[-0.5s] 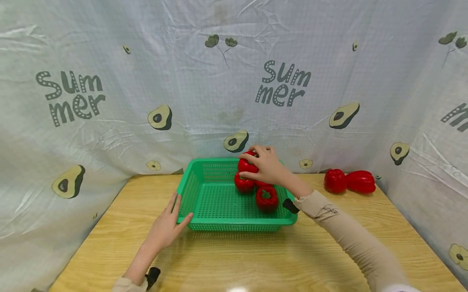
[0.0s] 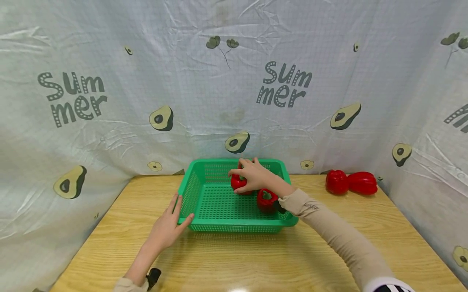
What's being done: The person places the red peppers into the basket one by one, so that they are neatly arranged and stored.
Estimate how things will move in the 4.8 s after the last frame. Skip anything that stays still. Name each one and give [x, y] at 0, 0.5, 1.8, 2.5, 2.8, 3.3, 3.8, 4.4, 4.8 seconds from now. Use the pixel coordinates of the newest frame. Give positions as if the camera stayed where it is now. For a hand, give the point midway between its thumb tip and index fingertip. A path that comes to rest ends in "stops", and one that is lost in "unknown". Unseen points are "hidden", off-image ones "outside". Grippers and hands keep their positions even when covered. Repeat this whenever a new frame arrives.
red bell pepper: [241, 182] [246, 194] [247, 191] [246, 196] stops
red bell pepper: [336, 182] [336, 182] [336, 182] [336, 182] [336, 182] [336, 182] [335, 181] [332, 181] [327, 182]
right hand: [228, 185] [236, 198] [240, 189] [273, 184] [297, 178] [327, 174] [332, 180] [329, 182] [322, 183]

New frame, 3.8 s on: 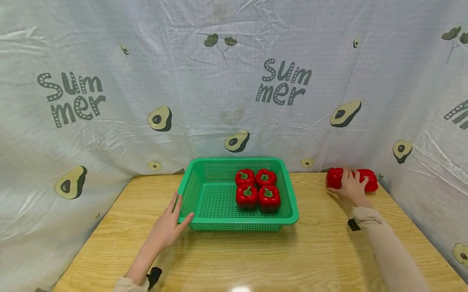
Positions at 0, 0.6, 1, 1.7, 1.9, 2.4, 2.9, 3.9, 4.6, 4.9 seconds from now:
red bell pepper: [336, 179] [333, 180] [328, 181] [316, 178] [309, 177] [290, 180] [267, 175] [230, 173] [223, 177] [222, 179]
right hand: [333, 178] [330, 180] [323, 181] [311, 178] [306, 177] [282, 177] [258, 176] [220, 176] [215, 179] [214, 181]

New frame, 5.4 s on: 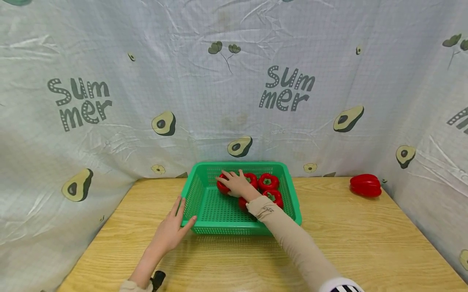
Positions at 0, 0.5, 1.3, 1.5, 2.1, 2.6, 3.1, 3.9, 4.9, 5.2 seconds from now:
long red bell pepper: [366, 186] [366, 186] [366, 186] [366, 186] [366, 186] [366, 186] [366, 186] [368, 190] [347, 192] [328, 188]
right hand: [217, 185] [219, 186] [249, 180] [266, 186] [316, 191] [353, 187] [366, 183] [371, 192] [346, 191] [326, 185]

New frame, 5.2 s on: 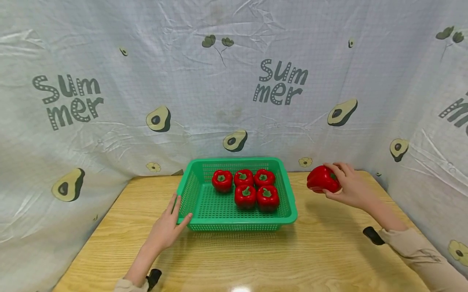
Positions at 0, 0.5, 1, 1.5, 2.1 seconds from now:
long red bell pepper: [324, 180] [280, 179] [250, 178] [227, 181] [222, 192]
right hand: [321, 178] [274, 178] [242, 178] [220, 181] [213, 191]

